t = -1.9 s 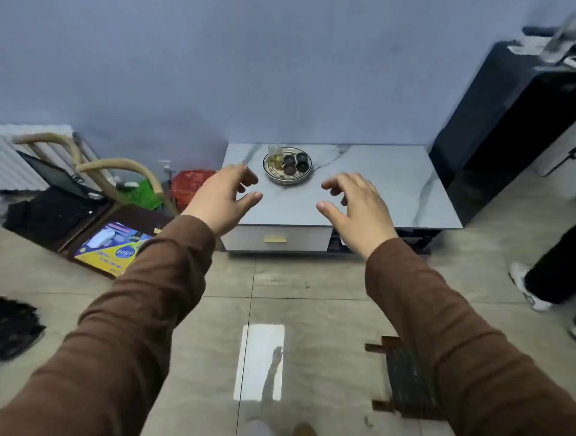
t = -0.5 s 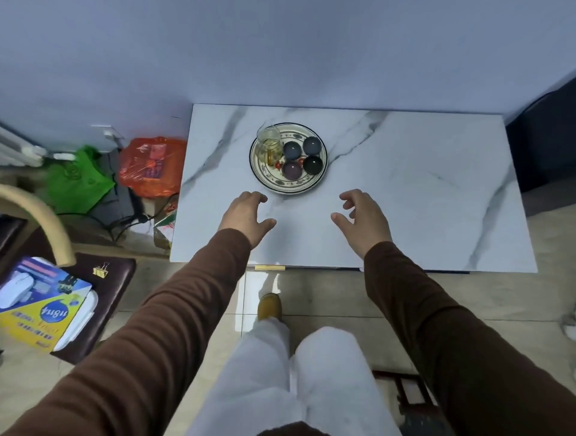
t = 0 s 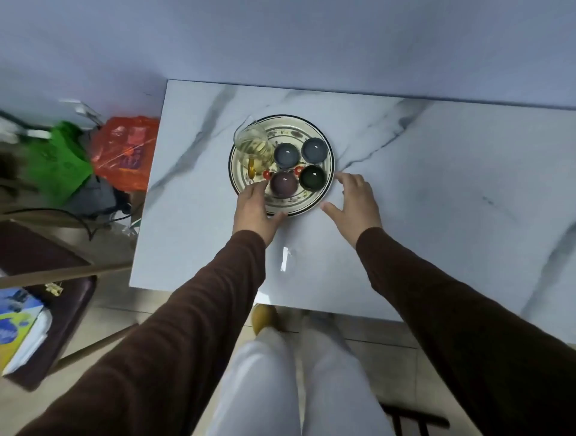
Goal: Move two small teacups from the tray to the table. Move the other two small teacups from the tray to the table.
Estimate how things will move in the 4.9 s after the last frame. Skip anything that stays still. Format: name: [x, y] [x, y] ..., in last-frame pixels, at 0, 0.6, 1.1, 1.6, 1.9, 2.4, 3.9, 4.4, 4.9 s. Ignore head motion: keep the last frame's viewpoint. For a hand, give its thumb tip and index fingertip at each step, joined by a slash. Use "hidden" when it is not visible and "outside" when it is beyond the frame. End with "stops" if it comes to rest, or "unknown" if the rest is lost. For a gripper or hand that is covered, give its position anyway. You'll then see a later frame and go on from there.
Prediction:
purple-brown teacup: [284, 184] [285, 185] [349, 197] [454, 234] [470, 224] [484, 204] stops
dark green teacup: [312, 178] [311, 179] [391, 200] [505, 241] [522, 232] [536, 205] [529, 204] stops
left hand: [284, 212]/[264, 182] [294, 196]/[275, 171] [361, 213]/[345, 183] [466, 252]/[452, 221] [480, 241]/[469, 211] [491, 217]/[483, 192] [347, 240]/[337, 215] [306, 185]/[278, 172] [301, 160]/[272, 164]
right hand: [322, 203]/[337, 178] [303, 189]/[318, 165] [378, 209]/[403, 190] [493, 251]/[521, 233] [510, 240]/[537, 223] [527, 215]/[547, 198] [394, 238]/[395, 219] [338, 186]/[345, 166] [314, 166]/[319, 134]

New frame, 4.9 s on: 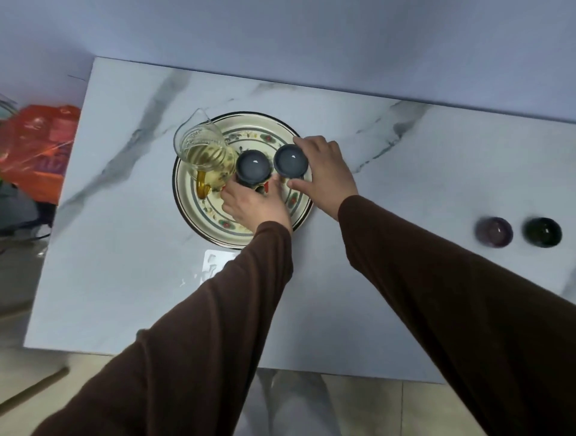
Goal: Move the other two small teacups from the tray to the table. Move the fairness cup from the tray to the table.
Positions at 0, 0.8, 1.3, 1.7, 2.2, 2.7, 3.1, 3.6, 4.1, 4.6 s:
blue-gray teacup: [253, 167] [255, 169] [372, 237] [464, 292] [503, 291] [500, 280] stops
blue-gray teacup: [291, 161] [328, 173] [439, 252] [528, 305] [553, 291] [541, 277] stops
left hand: [273, 174]/[234, 177] [275, 167]/[237, 178] [390, 256]/[357, 229] [480, 314]/[450, 280] [518, 312]/[494, 280] [514, 300]/[494, 269] [512, 304]/[491, 266] [439, 334]/[423, 304] [285, 318]/[272, 289] [199, 257]/[189, 231]
right hand: [290, 182]/[298, 140] [313, 191]/[333, 158] [425, 270]/[453, 241] [519, 322]/[546, 294] [544, 305]/[566, 281] [534, 293]/[552, 269] [545, 297]/[568, 267] [502, 325]/[502, 300] [347, 307]/[346, 283] [255, 244]/[260, 223]

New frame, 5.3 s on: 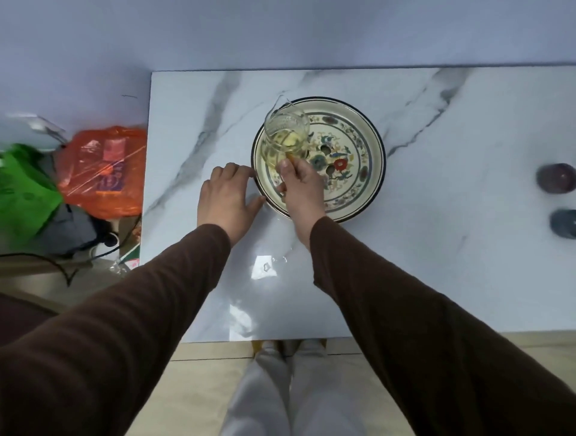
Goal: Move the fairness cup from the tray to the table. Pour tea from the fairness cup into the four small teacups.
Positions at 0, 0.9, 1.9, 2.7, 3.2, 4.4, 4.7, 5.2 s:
glass fairness cup with yellow handle: [286, 133] [544, 249] outside outside outside outside outside outside
left hand: [262, 196]/[254, 176] [459, 273]/[458, 240] outside outside/[569, 169] [571, 194]/[551, 162] [571, 193]/[552, 165] stops
right hand: [284, 161]/[276, 165] outside outside outside outside outside outside outside

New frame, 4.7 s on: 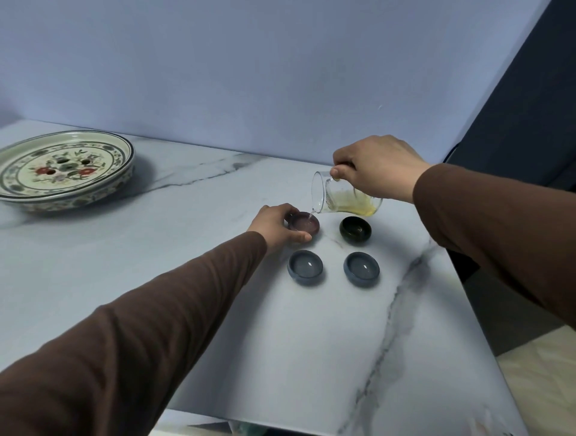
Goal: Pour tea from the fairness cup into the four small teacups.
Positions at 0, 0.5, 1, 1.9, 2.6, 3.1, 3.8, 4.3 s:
glass fairness cup with yellow handle: [347, 193] [347, 189] [353, 198] [360, 248] [349, 242] [351, 235] [378, 235] [417, 210]
left hand: [310, 239]/[300, 215] [310, 239]/[299, 215] [310, 238]/[299, 214] [313, 283]/[302, 251] [313, 283]/[302, 252] [314, 282]/[301, 252] [319, 276]/[303, 237] [357, 235]/[344, 205]
right hand: [334, 163]/[348, 175] [332, 160]/[346, 170] [351, 163]/[356, 179] [353, 213]/[363, 226] [323, 212]/[343, 218] [324, 204]/[348, 210] [401, 198]/[403, 222] [422, 175]/[424, 193]

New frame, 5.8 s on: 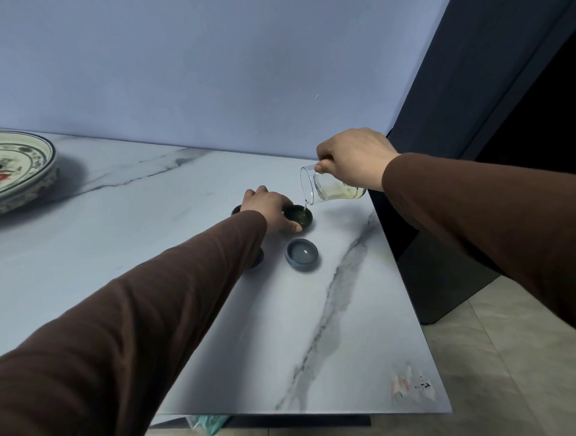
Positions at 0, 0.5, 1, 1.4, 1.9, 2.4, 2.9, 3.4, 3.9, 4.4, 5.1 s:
glass fairness cup with yellow handle: [333, 183] [337, 188] [350, 210] [347, 223] [332, 227] [325, 225] [319, 221] [318, 221] [318, 222] [350, 227] [278, 183]
left hand: [303, 225]/[293, 205] [302, 225]/[293, 205] [305, 239]/[290, 217] [309, 269]/[296, 241] [308, 268]/[295, 242] [308, 268]/[295, 241] [308, 268]/[295, 240] [308, 268]/[295, 242] [308, 268]/[295, 242] [307, 268]/[294, 241] [239, 220]/[234, 199]
right hand: [316, 159]/[330, 164] [329, 163]/[341, 173] [357, 176]/[354, 192] [342, 195]/[351, 206] [321, 210]/[341, 213] [313, 213]/[325, 212] [309, 215]/[319, 216] [313, 215]/[317, 219] [309, 220]/[316, 220] [359, 193]/[360, 212] [312, 164]/[305, 182]

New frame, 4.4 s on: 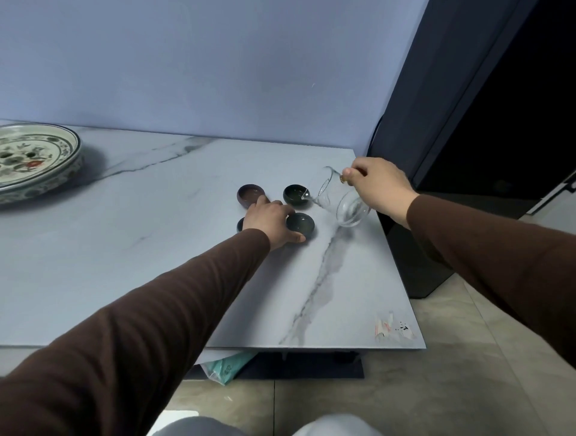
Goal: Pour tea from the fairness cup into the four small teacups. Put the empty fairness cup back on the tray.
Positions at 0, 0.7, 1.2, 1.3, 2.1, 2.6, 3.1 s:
glass fairness cup with yellow handle: [340, 197] [278, 162] [247, 134] [224, 114] outside outside outside
left hand: [305, 237]/[293, 215] [244, 195]/[240, 178] [208, 175]/[206, 163] [184, 159]/[182, 149] outside outside outside
right hand: [347, 168]/[348, 184] [307, 144]/[301, 160] [275, 121]/[272, 134] [255, 101]/[253, 113] outside outside [7, 131]/outside

